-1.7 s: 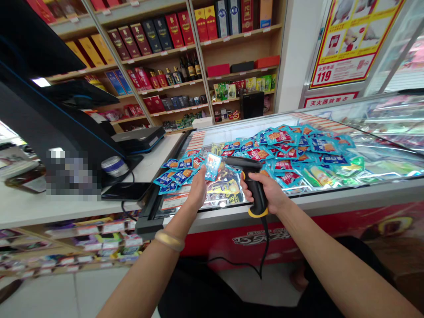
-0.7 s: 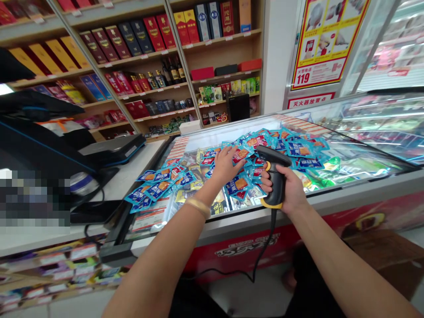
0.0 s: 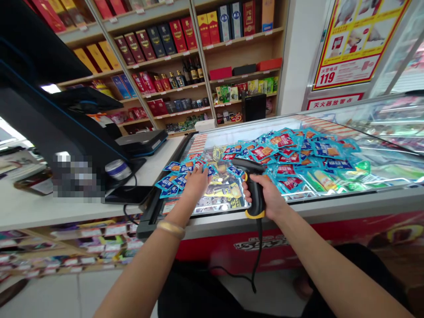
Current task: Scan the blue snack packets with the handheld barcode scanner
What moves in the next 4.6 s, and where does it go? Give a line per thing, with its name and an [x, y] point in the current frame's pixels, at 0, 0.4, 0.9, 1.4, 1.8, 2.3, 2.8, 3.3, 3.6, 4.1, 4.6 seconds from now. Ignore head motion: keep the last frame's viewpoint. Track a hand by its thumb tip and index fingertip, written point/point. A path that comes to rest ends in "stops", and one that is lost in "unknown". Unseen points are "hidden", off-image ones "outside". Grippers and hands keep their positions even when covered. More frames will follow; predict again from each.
black and yellow barcode scanner: [254, 184] [254, 186] [247, 192] [246, 192] [282, 174] [299, 172] [254, 183] [252, 186] [253, 187] [253, 187] [278, 175]
blue snack packet: [204, 170] [207, 168] [205, 171] [206, 171] [229, 144] [254, 147] hidden hidden hidden hidden hidden
blue snack packet: hidden hidden hidden hidden hidden hidden [191, 167] [194, 161] [213, 167] [219, 168] [229, 152]
left hand: [209, 177]/[208, 173] [202, 167]/[206, 171] [196, 167]/[197, 179] [196, 168]/[197, 180] [226, 151]/[227, 143] [251, 153]/[248, 142] [198, 167]/[187, 165] [197, 161]/[198, 155] [207, 167]/[218, 165] [211, 167]/[225, 170] [234, 152]/[232, 142]
right hand: [248, 177]/[246, 179] [247, 178]/[246, 181] [237, 185]/[238, 189] [236, 186]/[237, 190] [280, 167]/[274, 167] [296, 165]/[290, 166] [249, 175]/[246, 178] [246, 178]/[244, 181] [246, 178]/[243, 182] [247, 179]/[246, 183] [276, 168]/[269, 168]

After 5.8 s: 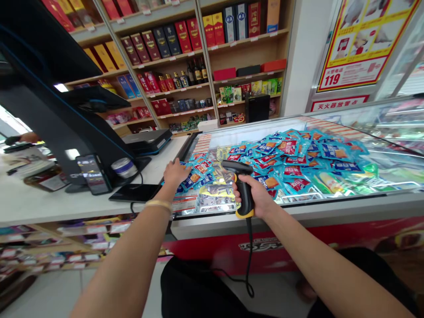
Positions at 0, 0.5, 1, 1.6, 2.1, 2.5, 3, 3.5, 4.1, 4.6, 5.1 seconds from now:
black and yellow barcode scanner: [243, 185] [245, 187] [245, 187] [245, 189] [246, 186] [292, 171] [304, 170] [254, 181] [255, 186] [252, 191] [257, 184]
blue snack packet: [178, 166] [178, 158] [210, 170] [213, 172] [216, 172] [250, 143] [262, 149] hidden hidden hidden hidden
blue snack packet: hidden hidden hidden hidden hidden hidden hidden [189, 177] [204, 170] [214, 175] [238, 167]
left hand: [190, 167]/[178, 160] [180, 160]/[182, 159] [217, 175]/[213, 174] [212, 174]/[214, 173] [213, 174]/[215, 171] [247, 147]/[253, 142] [254, 150]/[256, 141] [202, 180]/[192, 168] [198, 168]/[204, 166] [209, 170]/[214, 172] unknown
right hand: [238, 177]/[236, 179] [239, 179]/[236, 181] [239, 180]/[236, 182] [238, 181]/[234, 184] [241, 178]/[238, 181] [290, 163]/[283, 164] [303, 162]/[295, 163] [249, 173]/[247, 176] [249, 178]/[246, 181] [245, 183]/[242, 186] [253, 177]/[247, 179]

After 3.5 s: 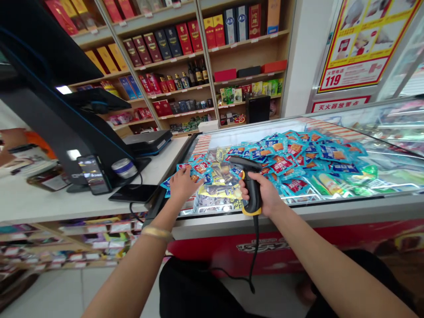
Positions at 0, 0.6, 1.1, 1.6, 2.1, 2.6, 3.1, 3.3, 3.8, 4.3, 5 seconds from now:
black and yellow barcode scanner: [252, 182] [252, 187] [249, 191] [254, 185] [302, 166] [298, 165] [257, 181] [259, 182] [258, 186] [255, 188] [253, 191]
blue snack packet: [188, 178] [202, 171] [212, 175] [237, 168] [259, 161] hidden hidden hidden hidden hidden hidden
blue snack packet: hidden hidden hidden hidden hidden [203, 178] [202, 173] [204, 171] [216, 171] [211, 168] [216, 169]
left hand: [201, 180]/[191, 169] [196, 169]/[202, 166] [207, 171]/[212, 172] unknown
right hand: [246, 174]/[244, 177] [247, 179]/[244, 182] [243, 184]/[239, 187] [250, 178]/[244, 180] [301, 157]/[295, 160] [296, 157]/[290, 160] [252, 173]/[248, 174] [254, 175]/[250, 176] [252, 179]/[248, 181] [250, 181]/[247, 184] [246, 186]/[242, 188]

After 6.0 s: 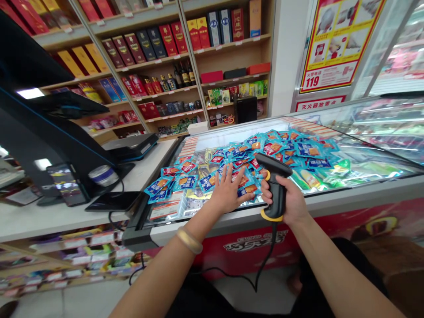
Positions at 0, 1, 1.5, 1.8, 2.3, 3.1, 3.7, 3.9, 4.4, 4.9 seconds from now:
black and yellow barcode scanner: [276, 184] [253, 193] [246, 197] [245, 198] [275, 185] [215, 193] [204, 201] [202, 202] [214, 202] [241, 200]
blue snack packet: [185, 182] [188, 177] [195, 179] [197, 179] [227, 182] hidden hidden hidden hidden hidden
blue snack packet: hidden hidden hidden hidden hidden [162, 188] [165, 182] [172, 187] [185, 183] [204, 178]
left hand: [254, 196]/[245, 169] [194, 176]/[195, 174] [206, 180]/[207, 181] [206, 181]/[208, 182] [237, 189]/[239, 173] [175, 181]/[164, 169] [167, 186]/[171, 178] [169, 186]/[176, 180] [185, 185]/[190, 178] [204, 180]/[206, 171]
right hand: [274, 177]/[266, 177] [249, 189]/[246, 192] [237, 198]/[239, 199] [236, 198]/[239, 201] [273, 178]/[266, 178] [209, 187]/[208, 189] [196, 195]/[197, 197] [193, 199]/[194, 201] [205, 202]/[205, 202] [235, 199]/[234, 202]

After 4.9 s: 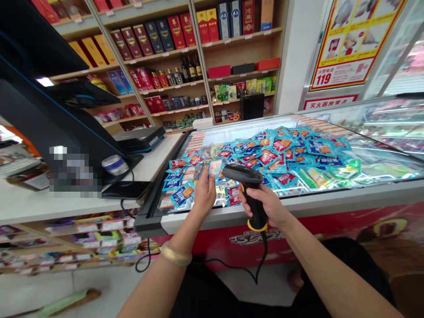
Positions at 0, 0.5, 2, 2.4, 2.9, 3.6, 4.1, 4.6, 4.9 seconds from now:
black and yellow barcode scanner: [251, 193] [311, 181] [253, 190] [250, 191] [256, 189] [308, 177] [307, 178] [284, 178] [249, 180]
blue snack packet: [213, 170] [255, 173] hidden hidden hidden hidden hidden hidden hidden
blue snack packet: hidden [185, 193] [197, 177] [210, 177] [214, 167] [254, 168] hidden hidden hidden
left hand: [212, 173]/[214, 164] [268, 188]/[271, 170] [192, 171]/[199, 168] [208, 169]/[212, 170] [214, 172]/[217, 166] [264, 187]/[268, 170] [266, 176]/[267, 157] [211, 166]/[206, 149] [185, 169]/[171, 159]
right hand: [246, 190]/[244, 194] [307, 177]/[298, 175] [247, 185]/[243, 187] [242, 190]/[241, 194] [253, 186]/[247, 187] [304, 173]/[296, 172] [304, 172]/[295, 172] [279, 175]/[272, 174] [243, 174]/[239, 175]

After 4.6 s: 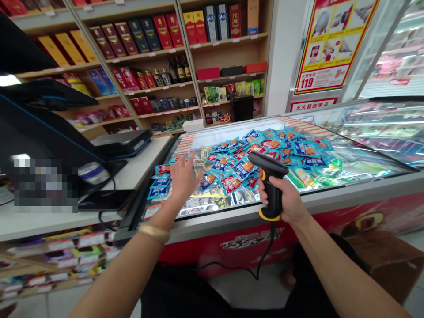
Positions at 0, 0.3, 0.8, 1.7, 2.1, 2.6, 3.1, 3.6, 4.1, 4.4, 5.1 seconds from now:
black and yellow barcode scanner: [272, 182] [238, 185] [221, 182] [229, 184] [251, 191] [251, 193] [260, 190] [282, 181] [252, 183] [243, 188] [244, 189]
blue snack packet: hidden hidden hidden [178, 187] [181, 174] [213, 175] [216, 170] [240, 171] hidden hidden hidden
blue snack packet: hidden hidden hidden hidden hidden [183, 176] [183, 176] [183, 176] [183, 176] [182, 174] [202, 167]
left hand: [200, 170]/[194, 154] [173, 174]/[158, 164] [192, 163]/[186, 154] [185, 197]/[188, 180] [182, 177]/[187, 174] [216, 180]/[212, 182] [218, 177]/[218, 172] [253, 184]/[252, 166] [193, 177]/[184, 168] [187, 174]/[186, 173] [201, 171]/[201, 173]
right hand: [268, 179]/[261, 177] [232, 179]/[228, 180] [215, 177]/[213, 181] [225, 178]/[222, 180] [247, 187]/[242, 186] [244, 190]/[244, 199] [257, 185]/[251, 185] [281, 174]/[274, 175] [249, 178]/[245, 179] [237, 184]/[233, 185] [237, 184]/[234, 187]

